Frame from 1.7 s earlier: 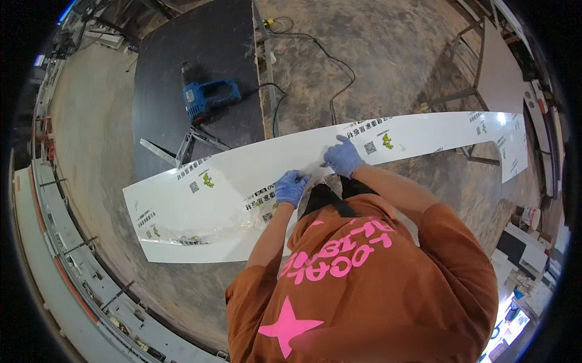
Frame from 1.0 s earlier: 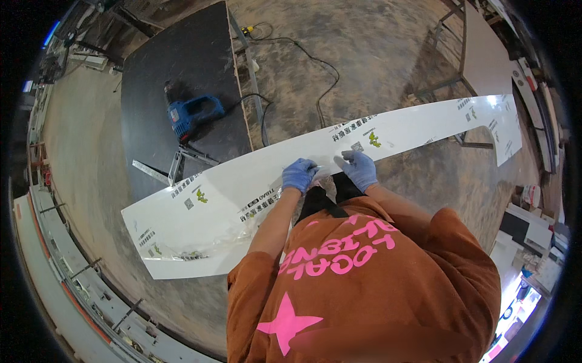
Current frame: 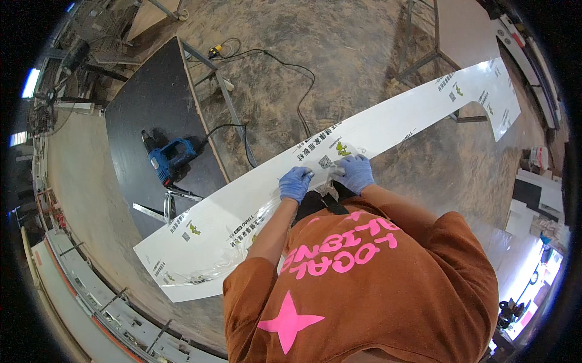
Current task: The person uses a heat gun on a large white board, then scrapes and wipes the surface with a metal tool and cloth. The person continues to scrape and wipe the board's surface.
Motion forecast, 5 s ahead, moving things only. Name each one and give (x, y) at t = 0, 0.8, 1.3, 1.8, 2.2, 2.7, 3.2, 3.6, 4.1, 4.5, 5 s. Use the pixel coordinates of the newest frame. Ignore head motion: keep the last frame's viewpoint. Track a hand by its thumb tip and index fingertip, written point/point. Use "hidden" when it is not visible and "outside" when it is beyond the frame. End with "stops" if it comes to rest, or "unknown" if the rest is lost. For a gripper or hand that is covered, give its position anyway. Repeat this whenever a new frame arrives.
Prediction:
clear printed protective film: (323, 174) (346, 161) (358, 150) (374, 142) (396, 132) (399, 129) (412, 125) (423, 119) (430, 113) (441, 108) (442, 106)
left hand: (311, 174)/(308, 171) (334, 162)/(330, 159) (357, 152)/(351, 144) (365, 150)/(359, 142) (387, 134)/(381, 132) (397, 134)/(391, 127) (404, 127)/(400, 124) (419, 120)/(415, 115) (427, 117)/(422, 112) (431, 109)/(427, 105) (439, 112)/(435, 101)
right hand: (334, 174)/(339, 166) (360, 156)/(363, 151) (367, 142)/(366, 143) (385, 135)/(387, 134) (409, 126)/(408, 126) (410, 125)/(408, 122) (423, 121)/(421, 118) (430, 112)/(427, 112) (436, 108)/(435, 108) (450, 106)/(448, 102) (448, 103)/(448, 105)

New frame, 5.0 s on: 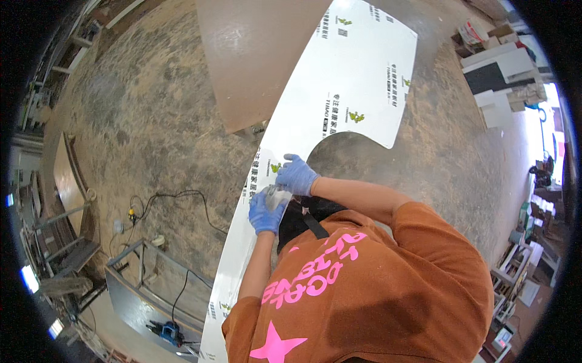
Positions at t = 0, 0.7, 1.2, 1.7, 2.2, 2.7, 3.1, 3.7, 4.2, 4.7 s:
clear printed protective film: (278, 195) (286, 175) (301, 155) (301, 147) (317, 138) (316, 138) (336, 132) (346, 125) (350, 128) (372, 126)
left hand: (282, 201)/(270, 192) (286, 183)/(275, 177) (292, 157)/(288, 155) (301, 151)/(299, 139) (306, 145)/(304, 140) (316, 140)/(312, 129) (324, 131)/(322, 127) (345, 130)/(341, 124) (343, 125)/(339, 122) (366, 121)/(361, 120)
right hand: (282, 188)/(283, 187) (292, 161)/(295, 158) (307, 148)/(306, 143) (306, 145)/(306, 143) (326, 140)/(326, 134) (323, 133)/(320, 130) (344, 129)/(348, 128) (351, 112)/(351, 117) (360, 129)/(361, 129) (379, 120)/(381, 120)

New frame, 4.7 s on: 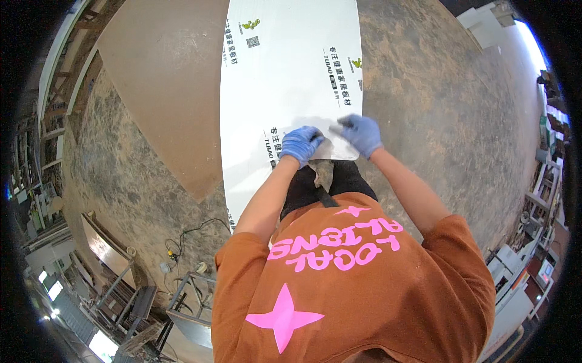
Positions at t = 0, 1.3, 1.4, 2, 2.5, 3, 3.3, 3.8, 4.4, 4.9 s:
clear printed protective film: (329, 139) (329, 122) (330, 116) (320, 118) (339, 106) (342, 84) (337, 85) (334, 71) (335, 68) (332, 50)
left hand: (321, 135)/(316, 133) (319, 133)/(314, 133) (317, 132)/(313, 133) (336, 125)/(315, 111) (333, 109)/(327, 114) (343, 86)/(335, 88) (336, 88)/(332, 92) (340, 67)/(330, 68) (348, 62)/(335, 61) (315, 32)/(315, 37)
right hand: (333, 132)/(339, 125) (343, 99)/(345, 97) (346, 96)/(348, 91) (330, 112)/(332, 109) (348, 94)/(344, 90) (347, 67)/(344, 67) (346, 66)/(345, 68) (342, 58)/(338, 57) (341, 49)/(338, 49) (351, 38)/(346, 34)

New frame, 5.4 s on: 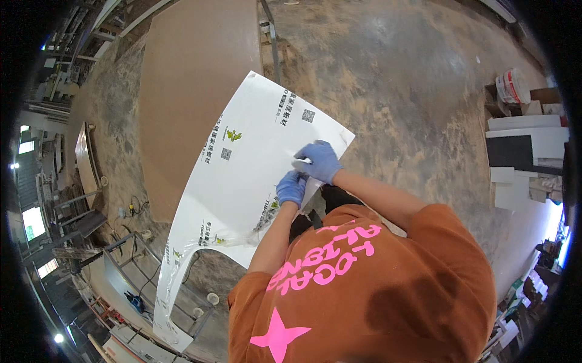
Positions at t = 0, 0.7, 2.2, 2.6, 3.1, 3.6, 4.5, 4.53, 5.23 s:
large white board with curved cutout: (176, 252) (176, 252) (180, 246) (181, 248) (177, 254) (181, 218) stops
clear printed protective film: (300, 169) (309, 168) (178, 325) stops
left hand: (304, 176)/(300, 175) (309, 170)/(303, 167) (261, 203)/(257, 203) (267, 209)/(264, 209) (271, 215)/(268, 214) (274, 274)/(273, 273) (272, 306)/(277, 303) (271, 308)/(276, 304) (242, 334)/(247, 331)
right hand: (299, 167)/(300, 162) (309, 168)/(310, 166) (352, 137)/(346, 139) (348, 136)/(343, 143) (356, 130)/(345, 137) (321, 185)/(322, 187) (233, 297)/(235, 286) (228, 297)/(230, 287) (191, 309)/(189, 304)

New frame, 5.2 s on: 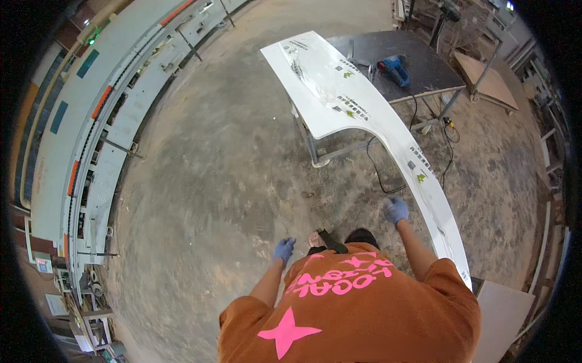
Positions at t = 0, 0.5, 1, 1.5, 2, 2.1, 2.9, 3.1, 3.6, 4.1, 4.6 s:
large white board with curved cutout: (416, 172) (400, 153) (391, 144) (393, 132) (367, 125) stops
metal utility knife scraper: (371, 72) (371, 72) (371, 72) (371, 72) (376, 76) (377, 79) (332, 107) (341, 125) (315, 162) (314, 149) (325, 144)
left hand: (295, 239)/(294, 239) (315, 152)/(306, 156) (314, 149)/(311, 154) (315, 154)/(305, 159) (291, 182)/(283, 188) (292, 176)/(284, 180) (320, 126)/(320, 131) (321, 139)/(317, 143) (330, 126)/(350, 118) stops
right hand: (385, 201)/(389, 198) (410, 155)/(420, 156) (403, 150)/(413, 158) (390, 106)/(396, 106) (373, 87)/(381, 88) (376, 90)/(381, 93) (333, 120)/(326, 123) (331, 128)/(327, 130) (327, 168)/(321, 164) (325, 149)/(320, 143) (334, 143)/(330, 137)

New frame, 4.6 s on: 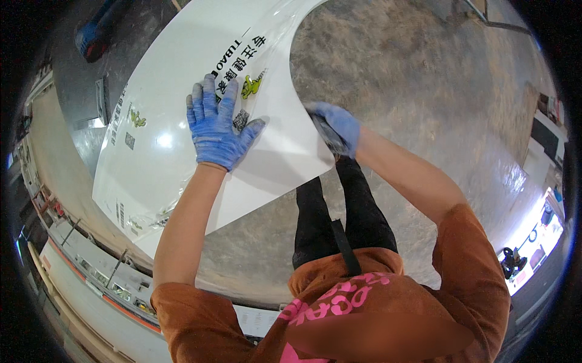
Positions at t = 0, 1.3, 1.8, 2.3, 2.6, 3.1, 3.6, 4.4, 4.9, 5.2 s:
metal utility knife scraper: (327, 132) (348, 160) (340, 174) (315, 191) (320, 189) (330, 182) (331, 137) (316, 80) (345, 125) (325, 36)
right hand: (304, 107)/(291, 117) (331, 131)/(314, 137) (344, 145)/(322, 138) (325, 162)/(309, 151) (328, 159)/(311, 148) (324, 154)/(309, 152) (313, 105)/(307, 119) (306, 49)/(298, 57) (317, 119)/(326, 115) (297, 50)/(307, 48)

